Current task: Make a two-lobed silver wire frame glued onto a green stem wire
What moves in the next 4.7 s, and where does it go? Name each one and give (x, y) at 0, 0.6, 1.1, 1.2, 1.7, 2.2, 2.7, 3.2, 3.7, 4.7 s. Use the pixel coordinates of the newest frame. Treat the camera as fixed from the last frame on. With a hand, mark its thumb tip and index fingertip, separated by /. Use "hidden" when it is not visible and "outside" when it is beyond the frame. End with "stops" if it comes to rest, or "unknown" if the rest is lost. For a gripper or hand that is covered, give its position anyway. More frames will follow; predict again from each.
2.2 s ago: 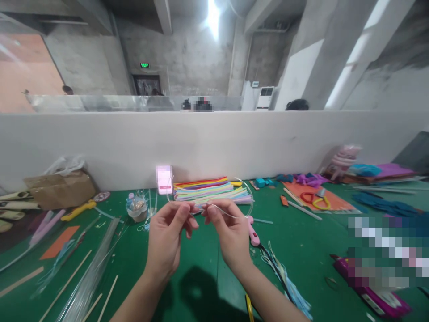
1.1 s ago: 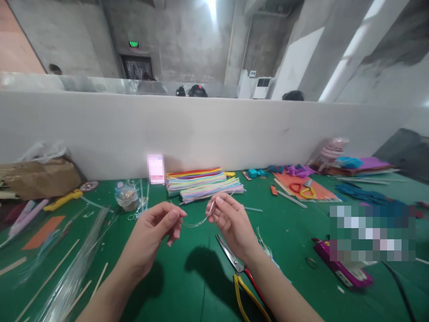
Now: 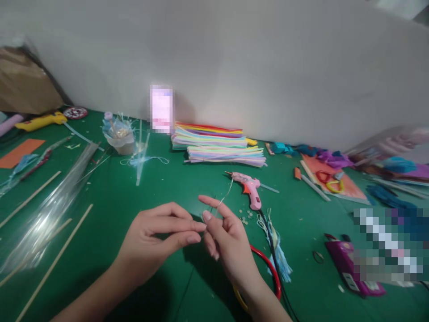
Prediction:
thin silver wire: (208, 219) (212, 216) (212, 214) (212, 214) (227, 212) (225, 211) (208, 226) (205, 229) (206, 230) (205, 236)
thin silver wire: (212, 214) (216, 212) (217, 212) (217, 212) (231, 212) (230, 211) (213, 223) (211, 226) (212, 225) (207, 231)
left hand: (200, 232)/(204, 227) (210, 248)/(224, 245) (196, 253)/(219, 257) (197, 256)/(219, 262) (191, 252)/(210, 241) (188, 246)/(211, 241) (199, 234)/(205, 234) (199, 232)/(203, 234) (201, 234)/(204, 236) (203, 238)/(205, 248)
right hand: (204, 209)/(196, 199) (199, 211)/(200, 195) (229, 200)/(214, 206) (231, 199)/(219, 206) (238, 197)/(231, 205) (236, 202)/(236, 200) (211, 224)/(212, 220) (207, 227)/(208, 222) stops

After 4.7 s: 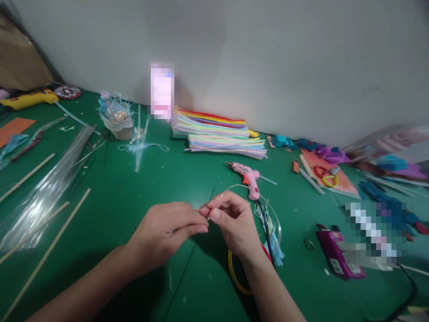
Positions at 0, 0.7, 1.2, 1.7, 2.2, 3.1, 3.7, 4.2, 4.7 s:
thin silver wire: (207, 220) (207, 214) (204, 205) (197, 204) (198, 205) (197, 202) (186, 187) (163, 169) (159, 165)
thin silver wire: (209, 216) (210, 211) (207, 203) (200, 204) (200, 205) (199, 212) (160, 278) (160, 278) (167, 232)
left hand: (205, 222)/(206, 232) (202, 222)/(204, 228) (198, 211)/(199, 215) (196, 206)/(197, 209) (196, 208)/(199, 210) (194, 199)/(193, 211) (182, 189)/(181, 200) (163, 173)/(163, 183) (164, 167)/(165, 176)
right hand: (208, 212)/(213, 207) (212, 199)/(219, 191) (214, 200)/(214, 200) (201, 208)/(201, 206) (201, 210)/(200, 207) (211, 205)/(209, 205) (216, 199)/(210, 195) (166, 240)/(176, 226) (170, 234)/(166, 227)

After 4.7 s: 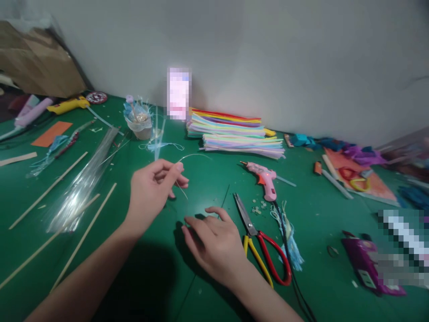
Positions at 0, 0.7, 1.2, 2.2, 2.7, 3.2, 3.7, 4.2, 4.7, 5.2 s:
thin silver wire: (178, 163) (200, 178) (193, 178) (193, 176) (193, 176) (194, 176) (193, 176) (189, 173) stops
thin silver wire: (185, 225) (200, 208) (202, 211) (203, 207) (200, 203) (199, 197) (194, 180) (190, 175) stops
left hand: (182, 164)/(183, 173) (209, 192)/(213, 188) (209, 196)/(208, 191) (209, 189)/(211, 189) (203, 183)/(208, 194) (206, 191)/(200, 204) (201, 184)/(197, 198) (194, 177)/(190, 190) (191, 177)/(187, 189) (189, 171)/(188, 199)
right hand: (187, 228)/(184, 221) (202, 214)/(197, 217) (203, 215)/(197, 208) (205, 208)/(197, 202) (204, 212)/(196, 204) (205, 214)/(196, 205) (207, 211)/(198, 208) (211, 210)/(200, 210) (215, 208)/(208, 209) (207, 213)/(209, 215)

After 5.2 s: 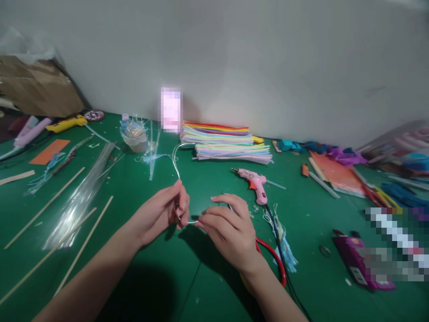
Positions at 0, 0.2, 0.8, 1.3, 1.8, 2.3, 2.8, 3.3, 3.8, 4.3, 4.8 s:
thin silver wire: (180, 181) (184, 184) (182, 182) (175, 177) (167, 175) (171, 176) (172, 178) (171, 178) (212, 223) (224, 222) (218, 215)
thin silver wire: (180, 182) (184, 186) (182, 184) (175, 179) (167, 176) (171, 177) (172, 179) (171, 179) (212, 223) (224, 222) (218, 215)
left hand: (182, 181)/(182, 207) (185, 185)/(180, 213) (181, 183)/(172, 208) (178, 179)/(172, 204) (173, 175)/(171, 201) (178, 176)/(180, 201) (179, 179)/(176, 207) (178, 179)/(174, 209) (218, 225)/(203, 257) (219, 226)/(225, 240) (221, 224)/(220, 232)
right hand: (200, 219)/(201, 221) (197, 224)/(197, 227) (194, 234)/(187, 238) (191, 232)/(189, 226) (195, 227)/(194, 212) (212, 204)/(204, 203) (210, 212)/(201, 216) (250, 188)/(203, 194) (232, 198)/(246, 175) (235, 197)/(239, 197) (240, 200)/(230, 188)

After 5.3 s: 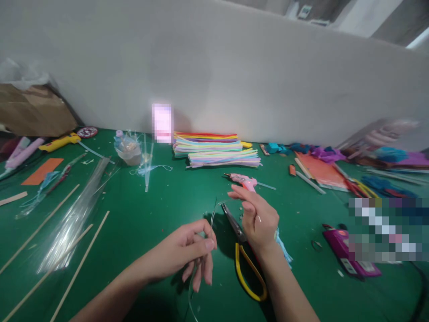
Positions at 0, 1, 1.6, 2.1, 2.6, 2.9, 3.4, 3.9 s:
thin silver wire: (212, 222) (205, 217) (195, 213) (197, 205) (197, 206) (195, 206) (184, 199) (180, 218)
thin silver wire: (212, 222) (205, 217) (195, 213) (197, 205) (197, 206) (195, 206) (184, 201) (182, 222)
left hand: (217, 238)/(211, 247) (210, 230)/(209, 237) (204, 215)/(201, 222) (203, 213)/(205, 215) (204, 215)/(206, 216) (199, 209)/(201, 218) (191, 200)/(193, 208) (182, 193)/(186, 199)
right hand: (244, 203)/(233, 186) (224, 209)/(216, 210) (218, 218)/(222, 201) (226, 209)/(228, 202) (224, 212)/(225, 208) (225, 203)/(223, 201) (214, 207)/(227, 189) (185, 251)/(181, 246)

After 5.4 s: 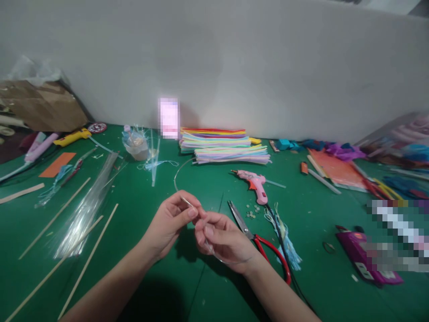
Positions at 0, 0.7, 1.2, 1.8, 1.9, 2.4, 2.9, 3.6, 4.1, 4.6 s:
thin silver wire: (189, 204) (201, 204) (207, 207) (200, 203) (198, 202) (195, 201) (174, 209) (174, 220) stops
thin silver wire: (192, 207) (203, 209) (210, 209) (204, 208) (209, 207) (211, 210) (221, 202) (219, 210) (222, 215) (220, 217)
left hand: (200, 209)/(197, 207) (201, 209)/(203, 208) (202, 212)/(207, 210) (199, 206)/(202, 206) (198, 207)/(203, 205) (200, 204)/(201, 205) (184, 195)/(184, 194) (170, 214)/(166, 211) (182, 251)/(184, 196) (181, 250)/(183, 194)
right hand: (204, 231)/(196, 230) (199, 220)/(199, 220) (194, 222)/(194, 221) (202, 213)/(200, 213) (210, 208)/(208, 202) (208, 214)/(208, 219) (220, 195)/(223, 201) (221, 204)/(225, 213) (226, 203)/(230, 213) (225, 201)/(228, 212)

